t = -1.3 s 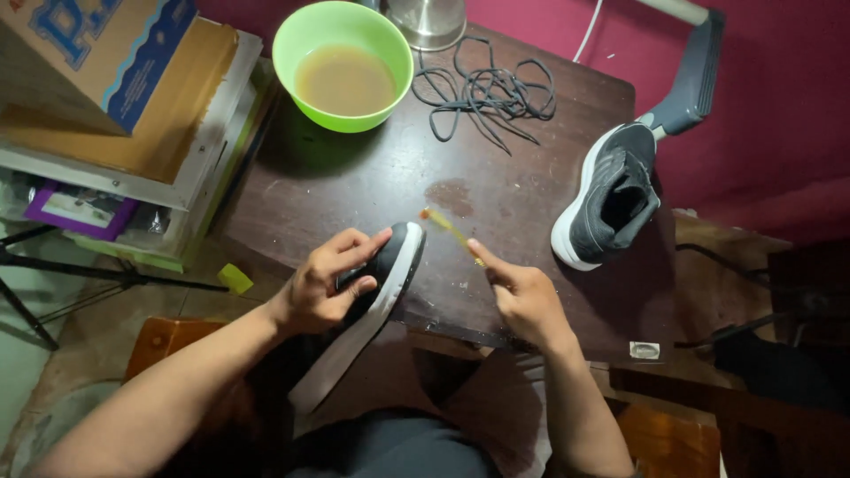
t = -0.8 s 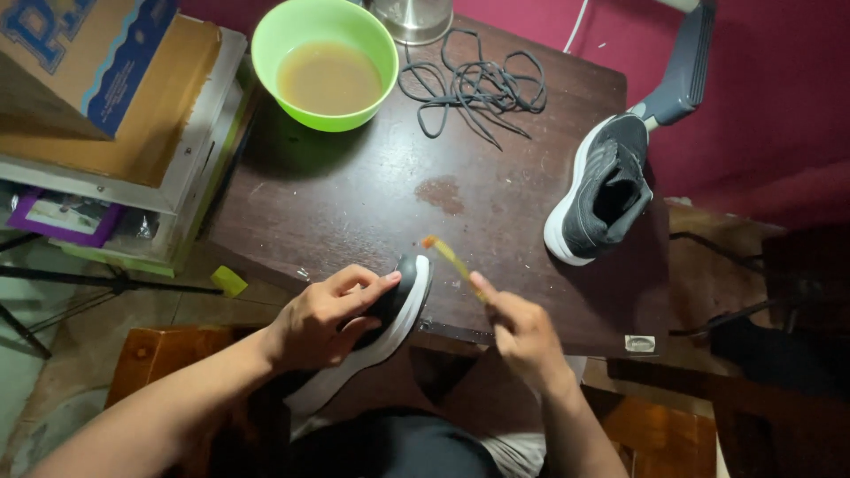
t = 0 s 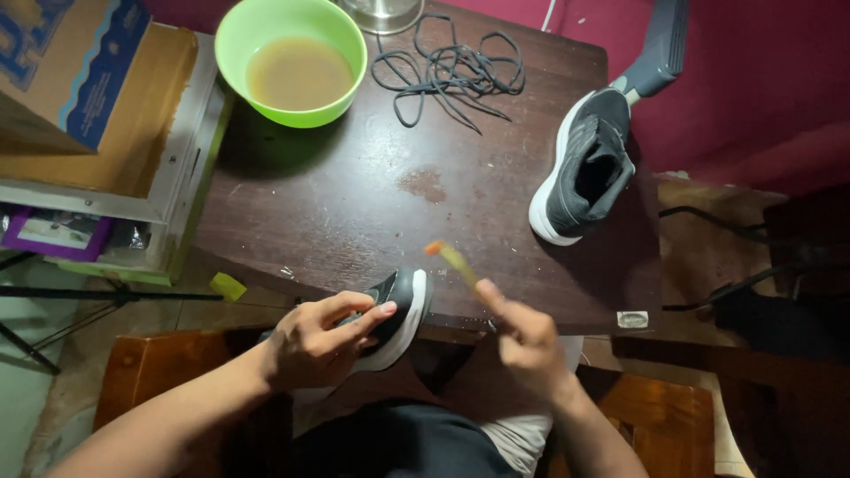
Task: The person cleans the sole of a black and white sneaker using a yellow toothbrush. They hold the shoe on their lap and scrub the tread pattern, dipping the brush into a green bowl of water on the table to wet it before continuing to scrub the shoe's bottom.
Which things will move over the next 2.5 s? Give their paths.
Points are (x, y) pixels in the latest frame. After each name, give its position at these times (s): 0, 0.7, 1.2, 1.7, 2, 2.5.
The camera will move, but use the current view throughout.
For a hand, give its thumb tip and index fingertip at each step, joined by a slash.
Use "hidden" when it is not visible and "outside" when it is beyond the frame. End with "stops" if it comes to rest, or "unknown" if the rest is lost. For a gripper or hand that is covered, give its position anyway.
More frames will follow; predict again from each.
black and white sneaker: (385, 332) (343, 298) (426, 256) (416, 270) (443, 241) (563, 144)
black and white sneaker: (583, 169) (583, 169) (583, 169) (583, 169) (583, 170) (679, 248)
yellow toothbrush: (464, 270) (556, 272) (563, 303) (635, 274) (596, 165) outside
left hand: (364, 333)/(387, 308) (431, 369)/(457, 329) (438, 313)/(475, 257) (353, 344)/(359, 265) (422, 289)/(372, 274) (585, 194)/(554, 185)
right hand: (509, 332)/(490, 295) (562, 319)/(565, 285) (567, 344)/(571, 310) (593, 292)/(609, 317) (547, 228)/(597, 213) (735, 301)/(798, 287)

